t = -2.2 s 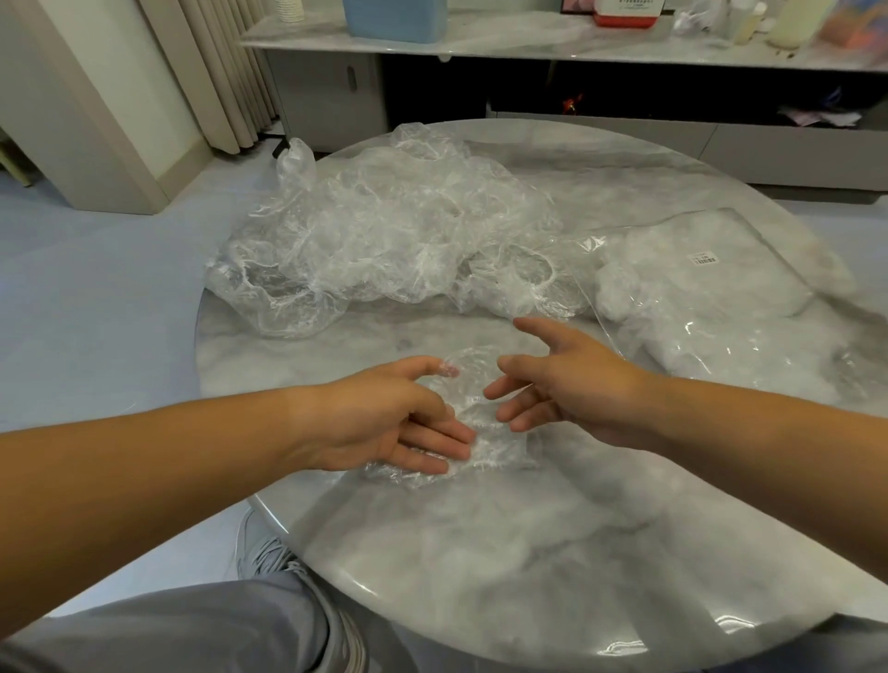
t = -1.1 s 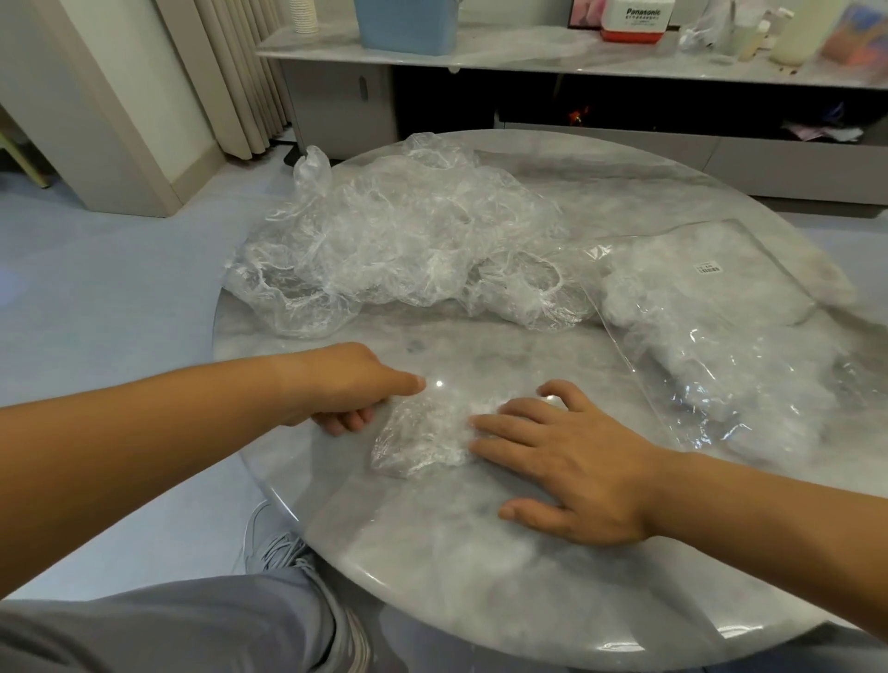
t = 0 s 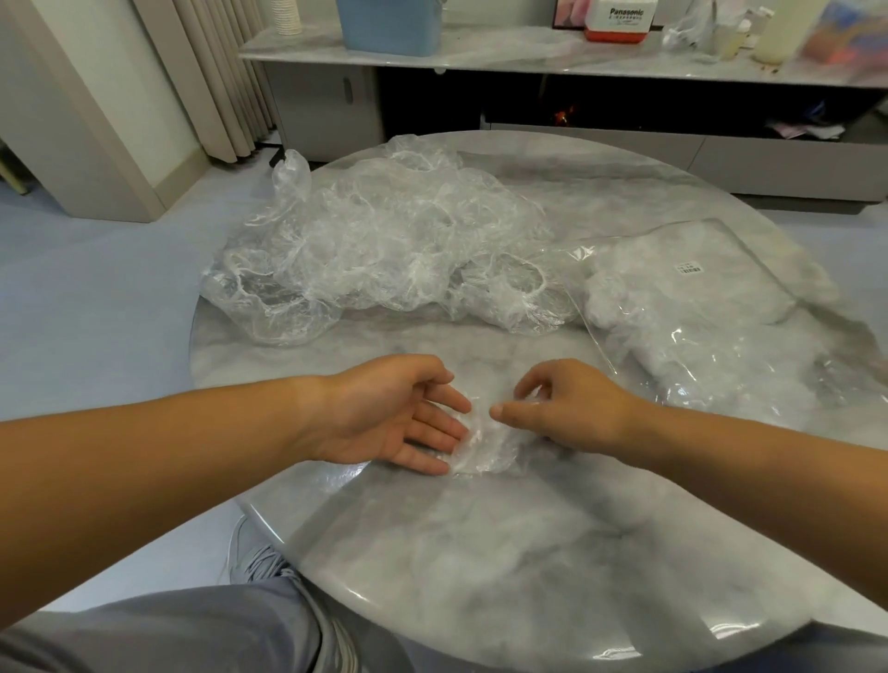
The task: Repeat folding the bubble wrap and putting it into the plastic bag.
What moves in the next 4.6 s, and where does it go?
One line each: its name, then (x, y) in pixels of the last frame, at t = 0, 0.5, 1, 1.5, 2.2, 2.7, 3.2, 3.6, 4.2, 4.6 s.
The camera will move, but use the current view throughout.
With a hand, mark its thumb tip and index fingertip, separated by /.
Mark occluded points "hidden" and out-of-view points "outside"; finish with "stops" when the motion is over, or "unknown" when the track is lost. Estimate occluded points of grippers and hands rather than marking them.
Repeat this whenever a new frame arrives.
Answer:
clear plastic elastic cover: (486, 437) (455, 434) (470, 456) (492, 412) (849, 450) (730, 456) (736, 412) hidden hidden hidden
clear plastic bag with label: (701, 326) (701, 326) (701, 326) (701, 326) (701, 326) (720, 340) (696, 342) (698, 339) (684, 338) (685, 344)
left hand: (450, 382)/(469, 416) (454, 376)/(472, 420) (432, 380)/(436, 411) (433, 390)/(470, 403) (735, 482)/(733, 468) (697, 491)/(737, 407) (686, 500)/(719, 424) (667, 491)/(695, 422) (650, 500)/(700, 431) (641, 503)/(702, 446)
right hand: (489, 407)/(516, 403) (457, 431)/(453, 450) (462, 486)/(440, 449) (525, 382)/(523, 393) (876, 363)/(823, 432) (774, 372)/(709, 439) (804, 359)/(708, 382) (820, 411)/(771, 439) (752, 474)/(714, 413) (779, 504)/(741, 475)

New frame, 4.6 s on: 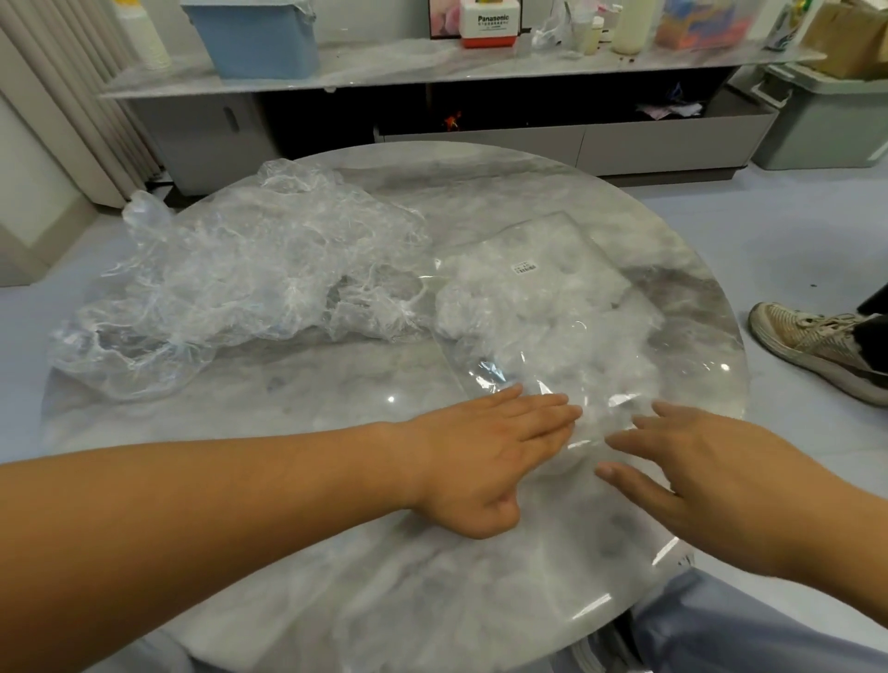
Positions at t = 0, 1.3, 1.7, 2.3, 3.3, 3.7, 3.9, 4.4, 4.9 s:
clear plastic elastic cover: (379, 301) (301, 400) (276, 444) (249, 451) (302, 471) (293, 476) (289, 497) (284, 504) (265, 502)
left hand: (512, 490)/(565, 422) (273, 529)/(306, 492) (220, 611)/(270, 534) (180, 584)/(238, 514) (263, 471)/(229, 400) (255, 466)/(238, 417) (248, 483)/(267, 406) (245, 490)/(236, 500) (234, 487)/(172, 484)
right hand: (601, 469)/(597, 444) (336, 443)/(331, 413) (327, 431)/(347, 407) (279, 538)/(275, 508) (273, 451)/(287, 393) (280, 453)/(283, 447) (290, 482)/(293, 485) (258, 499)/(284, 503) (280, 558)/(277, 525)

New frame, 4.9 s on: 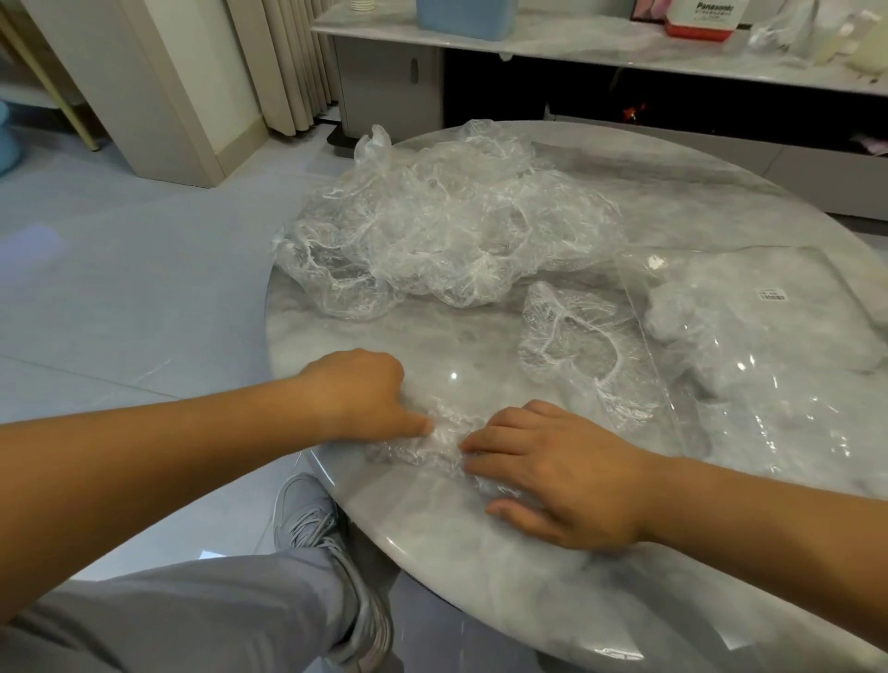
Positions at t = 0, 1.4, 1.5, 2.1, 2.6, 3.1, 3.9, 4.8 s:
clear plastic elastic cover: (451, 444) (480, 451) (466, 449) (540, 404) (885, 417) (837, 524) hidden hidden
clear plastic elastic cover: (588, 350) (588, 350) (588, 350) (588, 350) (588, 350) (588, 350) (588, 350) (528, 380)
clear plastic bag with label: (774, 358) (774, 358) (774, 358) (774, 358) (774, 358) (801, 363) (790, 360) (772, 354)
left hand: (435, 422)/(385, 402) (463, 397)/(489, 421) (442, 395)/(460, 418) (481, 357)/(503, 374) (784, 462)/(794, 460) (779, 508)/(801, 439) (762, 522)/(794, 446) (481, 477)/(493, 446)
right hand: (488, 502)/(471, 470) (478, 436)/(492, 467) (478, 461)/(499, 495) (545, 381)/(532, 415) outside/(874, 401) (872, 440)/(813, 526) outside/(832, 419) (584, 492)/(555, 449)

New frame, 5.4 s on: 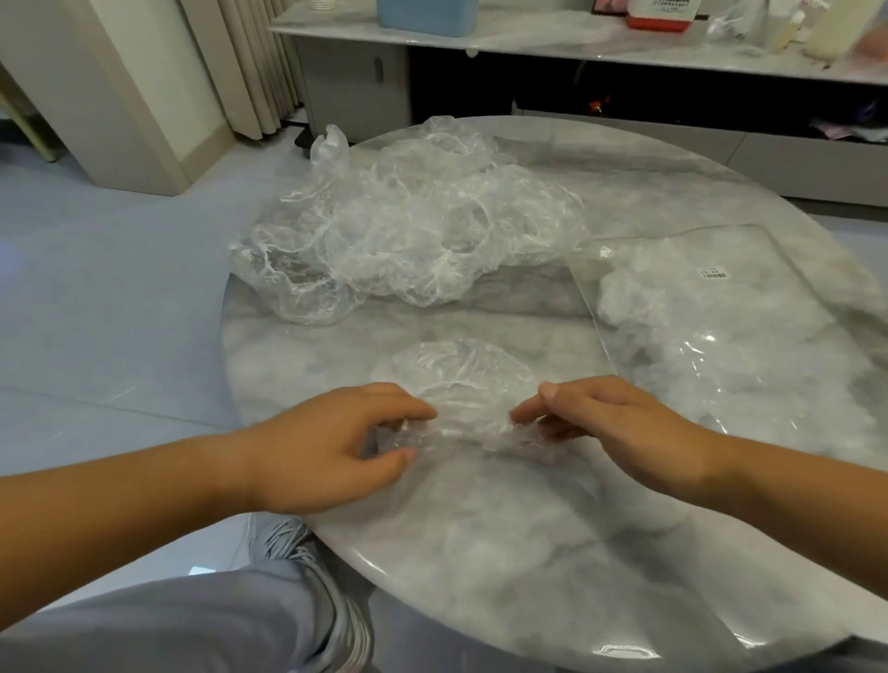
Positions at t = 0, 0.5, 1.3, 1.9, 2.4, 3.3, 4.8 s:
clear plastic elastic cover: (465, 398) (450, 396) (462, 425) (420, 417) (441, 396) (502, 435) (619, 362)
left hand: (415, 452)/(440, 414) (416, 440)/(439, 433) (413, 411)/(442, 415) (389, 370)/(392, 389) (405, 345)/(413, 358) (453, 341)/(473, 396) (580, 295)/(600, 334)
right hand: (545, 388)/(509, 418) (481, 438)/(464, 430) (478, 376)/(459, 378) (487, 517)/(462, 449) (477, 509)/(450, 437) (499, 397)/(517, 414) (634, 354)/(636, 356)

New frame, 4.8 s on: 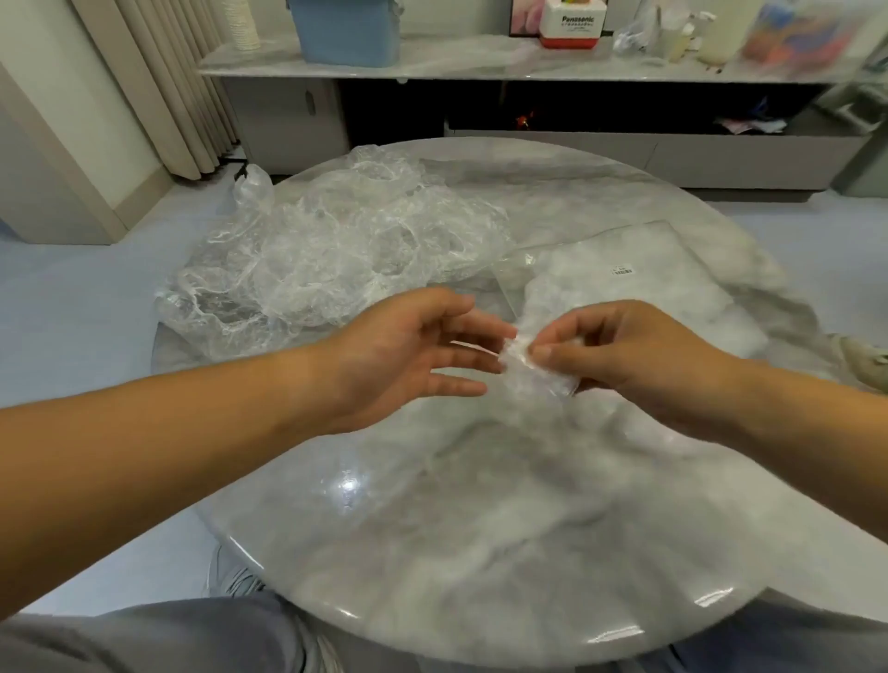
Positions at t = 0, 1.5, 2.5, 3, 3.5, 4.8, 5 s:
clear plastic elastic cover: (538, 364) (686, 396) hidden hidden hidden hidden hidden
clear plastic bag with label: (645, 298) (647, 317) (631, 323) (630, 330) stops
left hand: (472, 309)/(503, 341) (646, 467)/(668, 403) (623, 483)/(652, 407) (586, 432)/(584, 387) (391, 383)/(388, 341) (406, 538)/(408, 461) (399, 523)/(405, 515)
right hand: (534, 356)/(535, 358) (725, 358)/(694, 372) (713, 355)/(686, 379) (703, 309)/(680, 328) (397, 332)/(396, 354) (517, 507)/(485, 482) (512, 550)/(516, 497)

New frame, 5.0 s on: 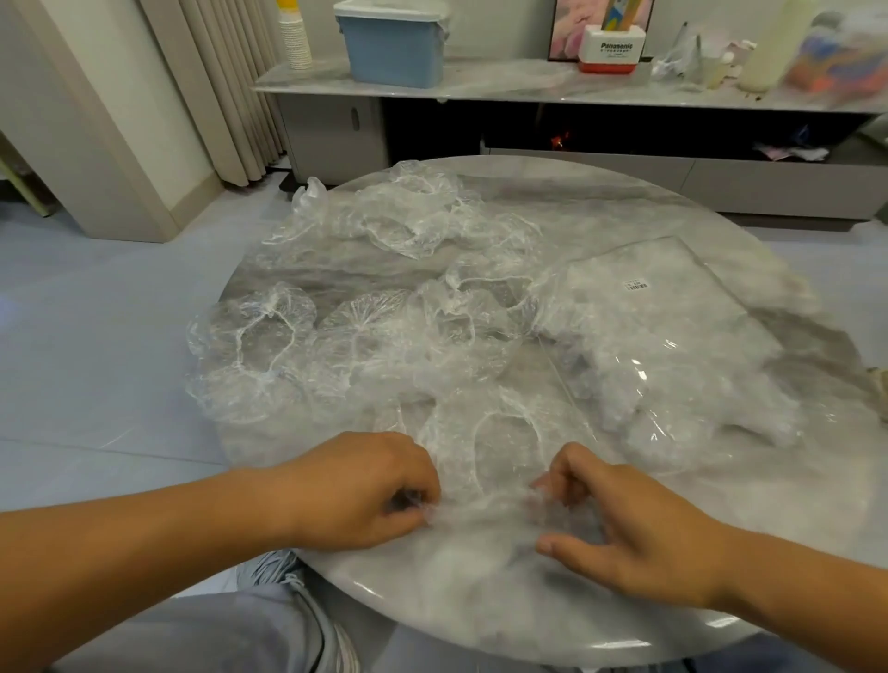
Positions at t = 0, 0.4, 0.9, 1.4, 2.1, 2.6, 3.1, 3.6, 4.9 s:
clear plastic elastic cover: (497, 451) (491, 460) (496, 482) (491, 478) (472, 512) (467, 499) (461, 527) (497, 539) (491, 533)
left hand: (432, 513)/(437, 506) (451, 469)/(428, 485) (494, 441)/(471, 429) (475, 474)/(466, 388) (451, 492)/(479, 477) (456, 472)/(417, 451) (444, 522)/(425, 486) (488, 492)/(482, 498) (476, 469)/(467, 488)
right hand: (540, 546)/(546, 497) (523, 455)/(539, 472) (519, 500)/(532, 444) (501, 470)/(522, 388) (524, 534)/(525, 530) (522, 564)/(511, 522) (511, 618)/(486, 539) (510, 625)/(484, 576) (508, 565)/(496, 561)

